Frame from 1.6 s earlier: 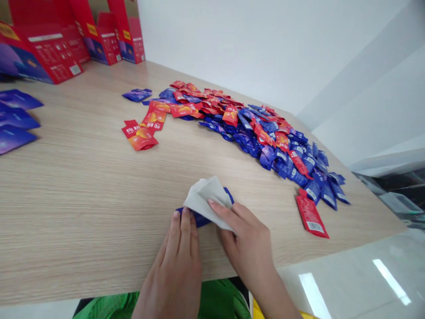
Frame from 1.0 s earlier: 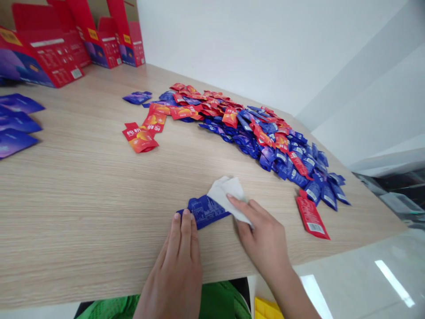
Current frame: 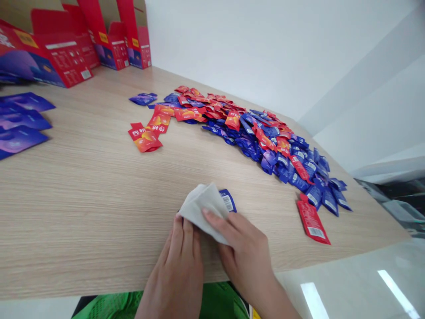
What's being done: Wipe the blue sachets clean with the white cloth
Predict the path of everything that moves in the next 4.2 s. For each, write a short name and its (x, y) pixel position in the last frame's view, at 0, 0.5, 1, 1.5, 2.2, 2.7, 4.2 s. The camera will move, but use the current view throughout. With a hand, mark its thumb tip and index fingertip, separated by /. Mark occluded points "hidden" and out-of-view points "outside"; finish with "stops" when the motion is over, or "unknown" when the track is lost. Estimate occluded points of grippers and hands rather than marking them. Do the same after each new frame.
white cloth: (205, 208) (251, 200) (254, 193) (209, 204) (224, 196) (203, 207) (244, 195)
blue sachet: (224, 200) (209, 208) (209, 207) (227, 198) (203, 211) (223, 199) (201, 187)
left hand: (190, 259)/(195, 222) (190, 257)/(196, 222) (186, 261)/(194, 221) (190, 258)/(193, 223) (194, 256)/(196, 221) (189, 259)/(197, 222) (188, 200)/(191, 185)
right hand: (227, 232)/(206, 211) (257, 213)/(245, 195) (261, 209)/(250, 193) (225, 229)/(202, 208) (237, 220)/(218, 199) (221, 231)/(199, 212) (254, 211)/(241, 196)

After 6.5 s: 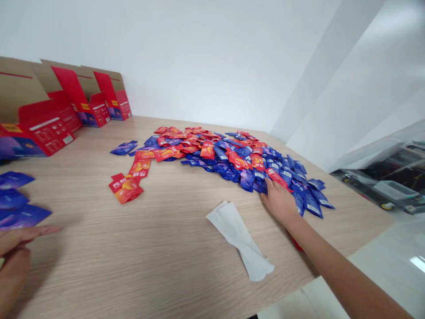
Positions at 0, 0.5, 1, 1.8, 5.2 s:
white cloth: (239, 237) (239, 237) (239, 237) (239, 237) (231, 215)
blue sachet: (261, 183) (263, 186) (236, 213) (209, 242) (212, 233)
right hand: (263, 190)/(266, 179) (277, 198)/(270, 187) (253, 208)/(247, 207) (208, 231)/(206, 240) (236, 234)/(228, 218)

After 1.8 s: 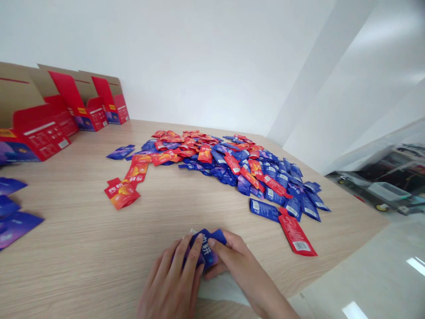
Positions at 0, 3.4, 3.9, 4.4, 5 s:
white cloth: (222, 285) (228, 220) (233, 222) (216, 230) (230, 219)
blue sachet: (207, 247) (210, 238) (209, 238) (203, 246) (206, 239)
left hand: (198, 268)/(202, 239) (188, 275)/(199, 249) (189, 278)/(198, 249) (188, 292)/(193, 256) (188, 291)/(193, 251)
right hand: (205, 236)/(203, 245) (234, 239)/(226, 222) (237, 238)/(228, 222) (227, 247)/(212, 230) (233, 238)/(220, 221)

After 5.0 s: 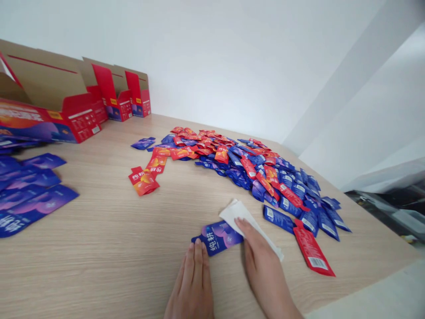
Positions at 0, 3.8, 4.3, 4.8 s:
white cloth: (244, 222) (219, 221) (245, 220) (224, 225)
blue sachet: (218, 237) hidden (218, 234) (211, 242)
right hand: (245, 241)/(233, 222) (233, 245)/(221, 221) (252, 240)/(239, 220) (230, 251)/(208, 228)

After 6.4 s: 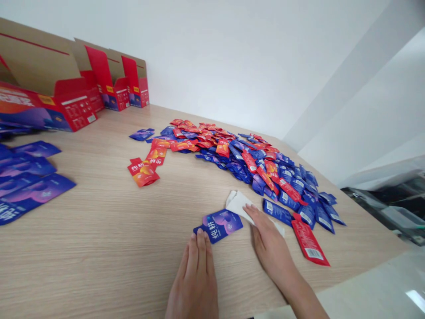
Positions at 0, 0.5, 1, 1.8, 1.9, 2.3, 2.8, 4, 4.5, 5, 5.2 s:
white cloth: (246, 208) (224, 220) (215, 228) (226, 220) (244, 212) (211, 231) (225, 220) (234, 211) (216, 223) (229, 213) (245, 205)
blue sachet: (220, 225) (216, 233) (228, 217) (216, 235) (220, 225) (226, 215) (211, 234) (214, 226) (227, 211) (212, 229) (219, 222)
right hand: (253, 225)/(242, 208) (236, 236)/(217, 217) (231, 248)/(209, 227) (239, 236)/(222, 219) (251, 227)/(240, 212) (232, 246)/(210, 228) (237, 241)/(220, 223) (239, 231)/(223, 214) (232, 242)/(209, 222) (233, 236)/(214, 218) (248, 222)/(234, 206)

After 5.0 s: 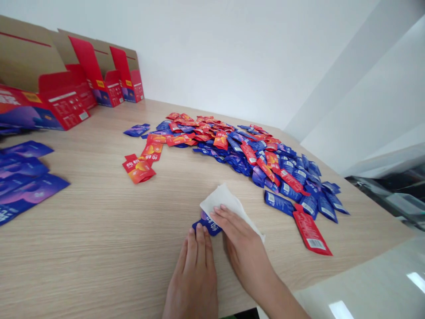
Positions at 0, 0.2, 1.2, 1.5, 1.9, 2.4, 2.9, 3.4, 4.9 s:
white cloth: (227, 207) (244, 198) (228, 204) (245, 204) (242, 209) (234, 213) (216, 220) (229, 211) (252, 204)
blue sachet: (211, 223) (218, 216) (212, 220) (218, 218) (219, 223) (215, 228) (226, 208) (214, 228) (220, 238)
left hand: (205, 266)/(206, 234) (206, 266)/(206, 234) (205, 268)/(206, 234) (203, 270)/(207, 236) (192, 275)/(206, 241) (192, 274)/(207, 241) (193, 272)/(207, 242) (192, 273)/(207, 240) (200, 240)/(205, 223)
right hand: (232, 230)/(212, 213) (247, 216)/(233, 200) (238, 225)/(216, 208) (258, 221)/(245, 204) (256, 229)/(239, 212) (248, 230)/(229, 214) (235, 232)/(213, 219) (243, 228)/(223, 214) (266, 218)/(254, 208)

